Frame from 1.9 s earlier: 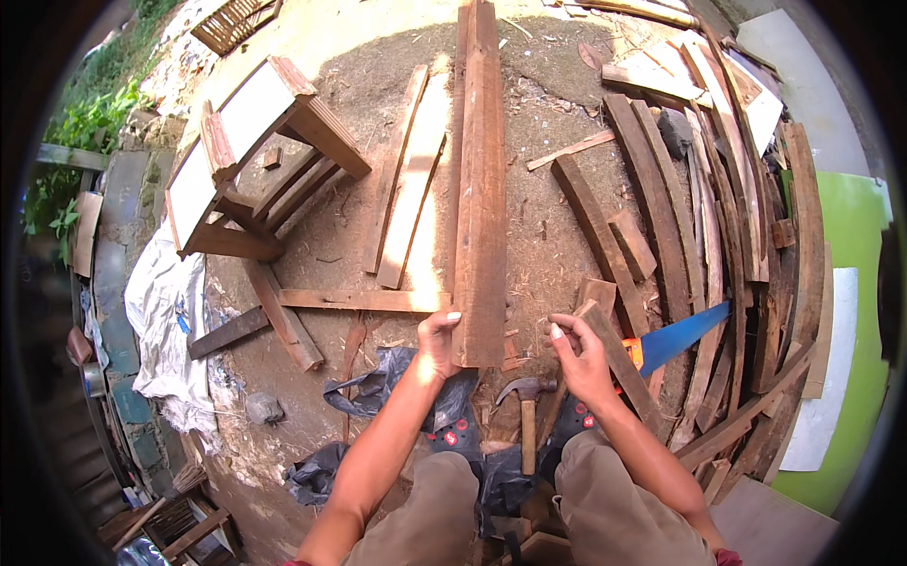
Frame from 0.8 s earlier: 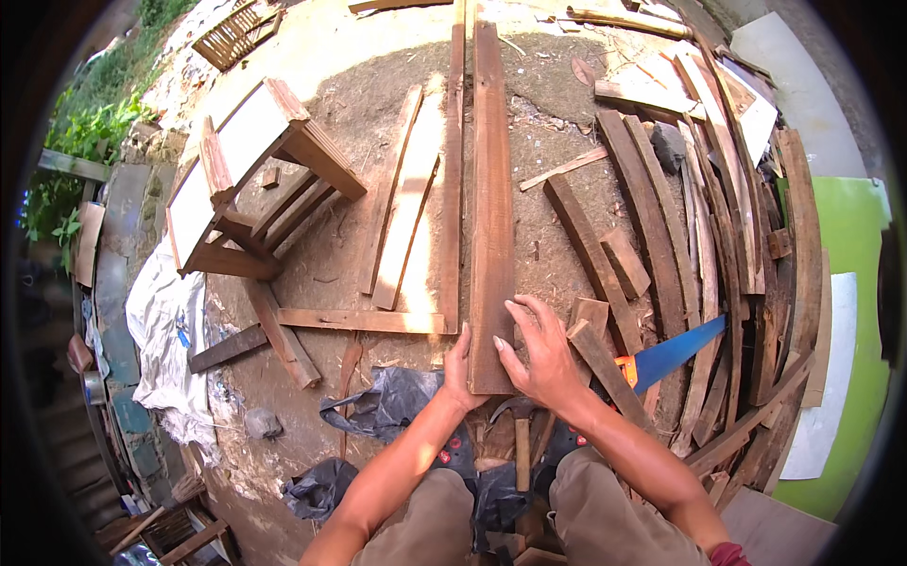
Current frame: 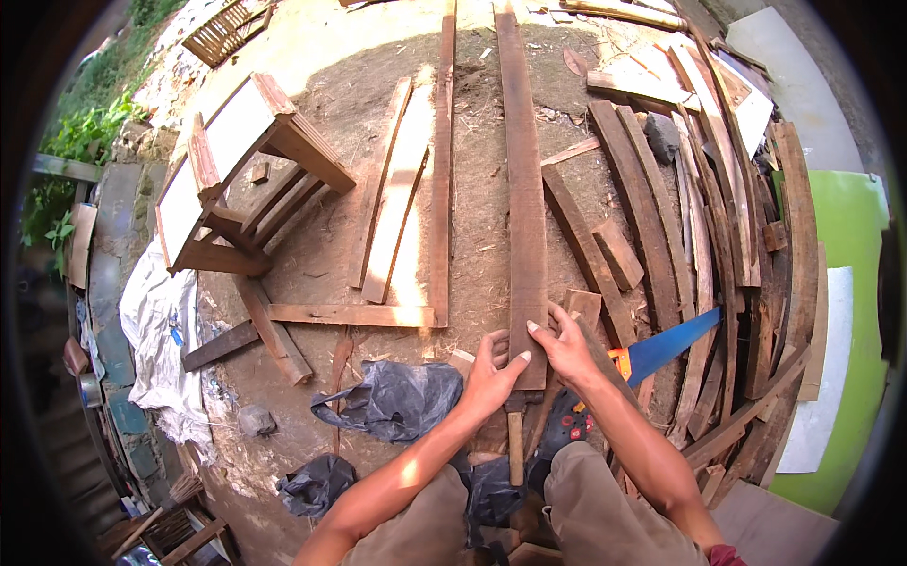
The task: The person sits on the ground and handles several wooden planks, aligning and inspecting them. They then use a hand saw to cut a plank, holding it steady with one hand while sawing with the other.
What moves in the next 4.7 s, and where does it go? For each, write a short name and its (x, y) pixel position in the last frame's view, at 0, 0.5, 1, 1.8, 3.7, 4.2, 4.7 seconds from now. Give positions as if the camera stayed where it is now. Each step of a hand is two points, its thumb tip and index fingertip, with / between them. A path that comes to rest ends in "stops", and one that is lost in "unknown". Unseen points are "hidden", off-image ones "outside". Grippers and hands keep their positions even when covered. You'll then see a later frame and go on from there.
long reddish-brown plank: (524, 195) (523, 205) (489, 204) (507, 196) (502, 227) stops
short plank with white-striped dark face: (605, 359) (605, 359) (605, 359) (605, 359) (639, 347) (634, 336) (559, 327)
left hand: (528, 353)/(509, 332) (522, 351)/(503, 330) (461, 322)/(506, 328) (509, 339)/(500, 333) (503, 367)/(501, 355) (533, 379)/(537, 370) (533, 381)/(529, 359)
right hand: (528, 324)/(535, 302) (525, 324)/(536, 301) (515, 344)/(522, 316) (517, 309)/(517, 308) (643, 305)/(630, 296) (664, 264)/(627, 256) (598, 274)/(576, 274)

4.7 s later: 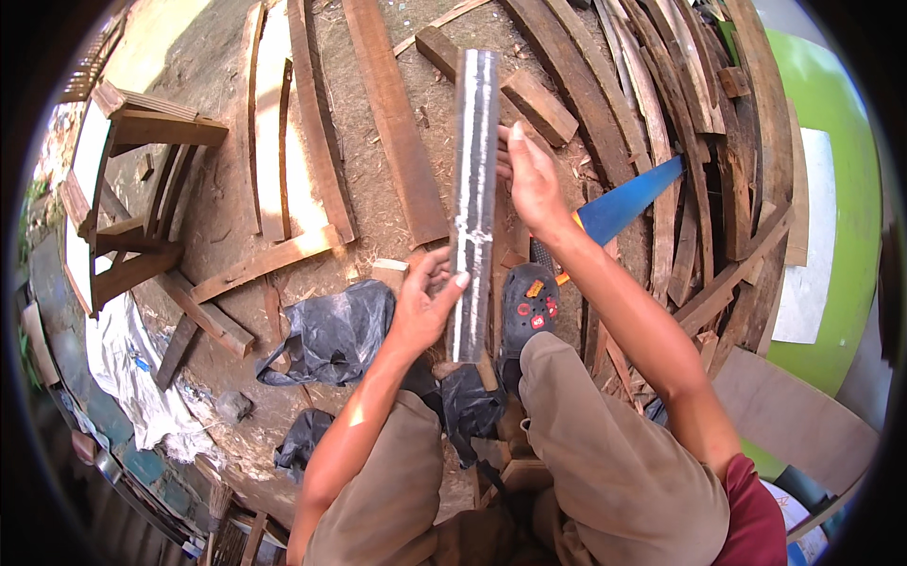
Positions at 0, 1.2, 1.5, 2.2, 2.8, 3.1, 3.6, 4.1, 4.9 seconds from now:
short plank with white-striped dark face: (473, 205) (418, 219) stops
black plastic bag: (333, 334) (299, 352) (308, 367) (250, 407) stops
short light-brown wooden beam: (388, 275) (388, 275) (388, 275) (391, 303) (346, 326) (227, 420) outside outside (730, 469)
left hand: (467, 275)/(459, 249) (392, 290)/(373, 263) (328, 333)/(317, 300) (419, 287)/(383, 266) (358, 283)/(317, 275) (214, 353)/(164, 299) (157, 537)/(143, 447) (325, 419)/(334, 331) (555, 475)/(475, 377)
right hand: (514, 131)/(490, 138) (490, 222)/(529, 167) (460, 253)/(470, 197) (526, 213)/(553, 158) (786, 452)/(792, 426) (741, 460)/(746, 437) (543, 508)/(626, 464) (606, 479)/(572, 445) (629, 334)/(652, 311)

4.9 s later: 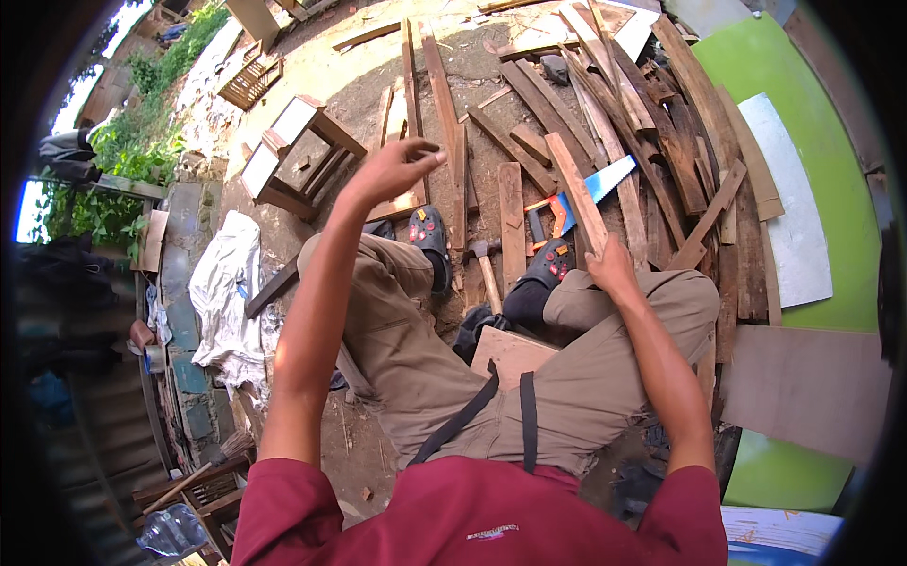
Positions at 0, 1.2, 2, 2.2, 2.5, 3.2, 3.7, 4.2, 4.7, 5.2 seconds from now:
short light-brown wooden beam: (578, 195) (562, 189) (551, 191) stops
short dark-brown wooden beam: (512, 149) (512, 149) (549, 162) (570, 157) (574, 179) (511, 213) (518, 192) (528, 197) (535, 142) (515, 173)
short cracked brown wooden beam: (512, 226) (512, 226) (512, 226) (512, 226) (512, 226) (512, 226) (512, 226) (505, 225) (471, 146) (464, 146)
left hand: (447, 160)/(437, 157) (385, 151)/(366, 155) (443, 125)/(419, 122) (455, 121)/(431, 116) (469, 127)/(445, 119) (448, 128)/(425, 121) (452, 128)/(432, 126) (440, 119)/(418, 117) (495, 150)/(488, 104) (478, 162)/(462, 116)
right hand: (587, 256)/(604, 241) (553, 186)/(558, 181) (583, 198)/(573, 202) (613, 197)/(603, 198) (599, 220)/(593, 221) (519, 263)/(539, 246) (496, 213)/(538, 193) (502, 207)/(534, 190) (485, 165)/(499, 136) (485, 195)/(506, 161)

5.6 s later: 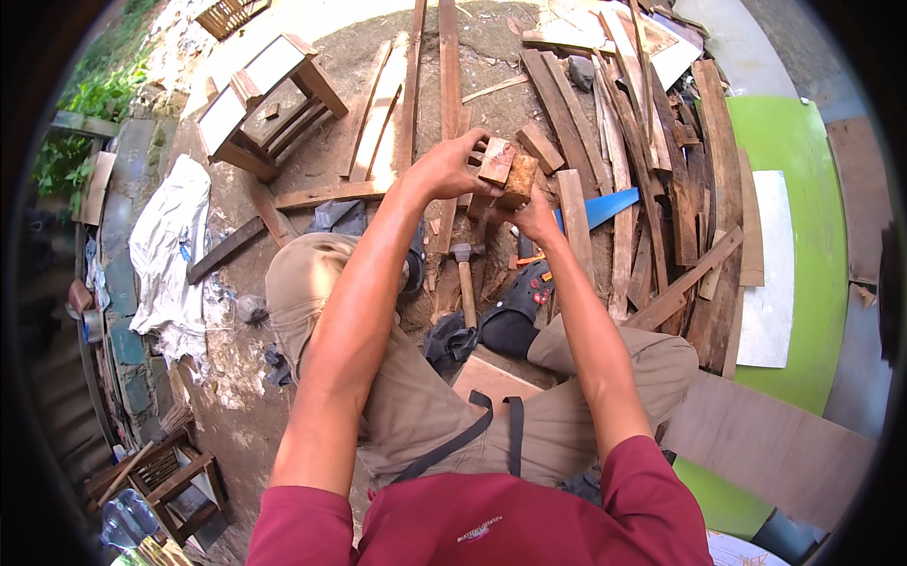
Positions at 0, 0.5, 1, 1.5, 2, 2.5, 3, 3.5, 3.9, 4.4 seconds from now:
short dark-brown wooden beam: (516, 187) (508, 170) (506, 166) (510, 171) (524, 164) (538, 164) (537, 165) (550, 167) (548, 168) (538, 162)
short cracked brown wooden beam: (492, 173) (475, 158) (471, 151) (492, 162) (521, 157) (536, 154) (542, 155) (565, 161) (571, 163) (558, 160)
left hand: (494, 196)/(488, 142) (498, 193)/(489, 128) (505, 195)/(481, 120) (512, 194)/(483, 131) (522, 187)/(498, 125) (538, 193)/(517, 123) (536, 192)/(516, 128) (548, 193)/(526, 128) (549, 194)/(524, 125) (544, 191)/(518, 123)
right hand: (490, 211)/(503, 175) (481, 199)/(500, 162) (480, 197)/(500, 165) (483, 199)/(500, 162) (498, 189)/(516, 153) (515, 189)/(528, 157) (518, 185)/(533, 145) (525, 189)/(539, 148) (523, 187)/(537, 148) (516, 187)/(533, 143)

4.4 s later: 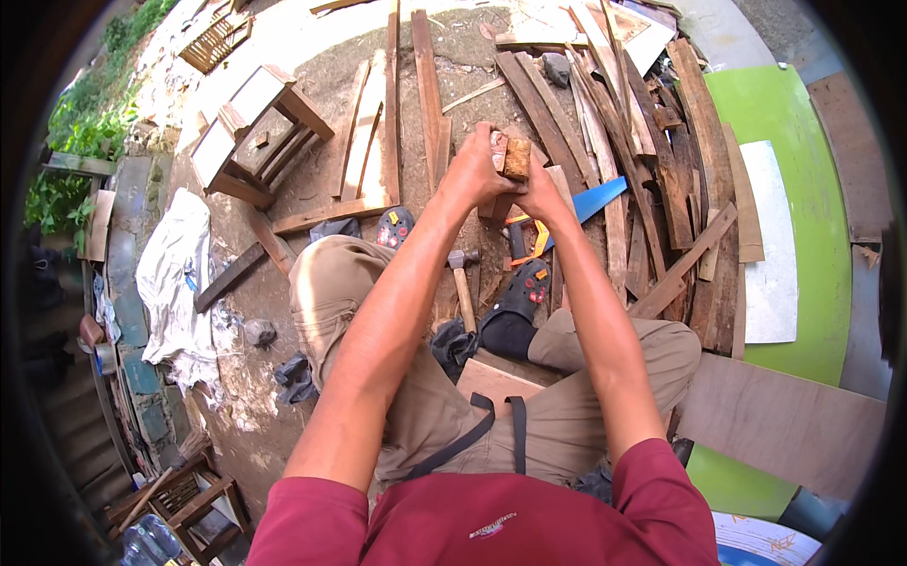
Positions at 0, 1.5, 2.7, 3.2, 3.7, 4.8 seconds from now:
short light-brown wooden beam: (560, 198) (560, 198) (577, 233) (563, 225) (580, 182) (508, 269)
short dark-brown wooden beam: (516, 163) (536, 175) (478, 157) stops
short cracked brown wooden beam: (497, 156) (445, 171) (374, 212) (370, 228) (408, 174) (471, 279)
left hand: (524, 190)/(492, 126) (438, 178)/(429, 112) (333, 186)/(298, 143) (324, 205)/(299, 175) (235, 132)/(268, 94) (470, 191)/(493, 190)
right hand: (499, 190)/(511, 144) (520, 170)/(547, 154) (591, 266)/(609, 271) (558, 271)/(587, 255) (586, 217)/(579, 208) (497, 347)/(530, 277)

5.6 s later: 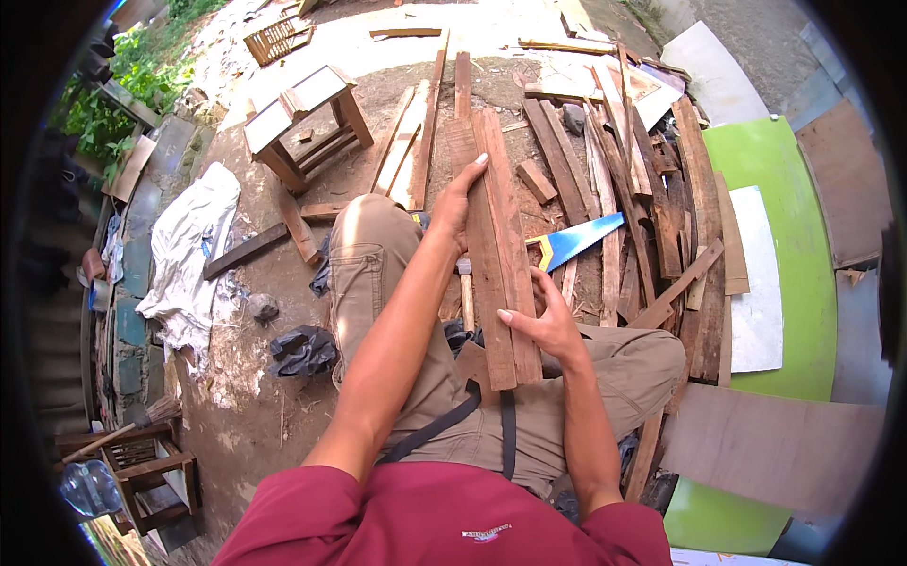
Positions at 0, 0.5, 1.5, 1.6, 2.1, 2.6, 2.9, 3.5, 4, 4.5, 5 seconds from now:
short light-brown wooden beam: (510, 243) (509, 245) (508, 239) (512, 232) (526, 224) (502, 273) (495, 294) (492, 261) (599, 253) (605, 265) (537, 228)
short cracked brown wooden beam: (483, 255) (478, 250) (479, 246) (480, 240) (491, 224) (475, 279) (469, 299) (457, 263) (371, 182) (370, 178) (409, 138)
left hand: (483, 157)/(501, 173) (481, 150)/(498, 163) (486, 158)/(498, 170) (492, 166)/(499, 170) (513, 205)/(507, 185) (476, 182)/(487, 190) (462, 209)/(472, 216) (456, 176)/(463, 184) (328, 100)/(357, 107) (319, 111)/(343, 112) (381, 87)/(419, 77)
right hand: (503, 315)/(521, 269) (500, 307)/(516, 266) (500, 316)/(522, 264) (501, 317)/(527, 259) (502, 322)/(526, 261) (500, 307)/(503, 286) (491, 307)/(494, 304) (491, 303)/(506, 275) (592, 289)/(613, 274) (635, 275)/(644, 273) (496, 196)/(523, 119)

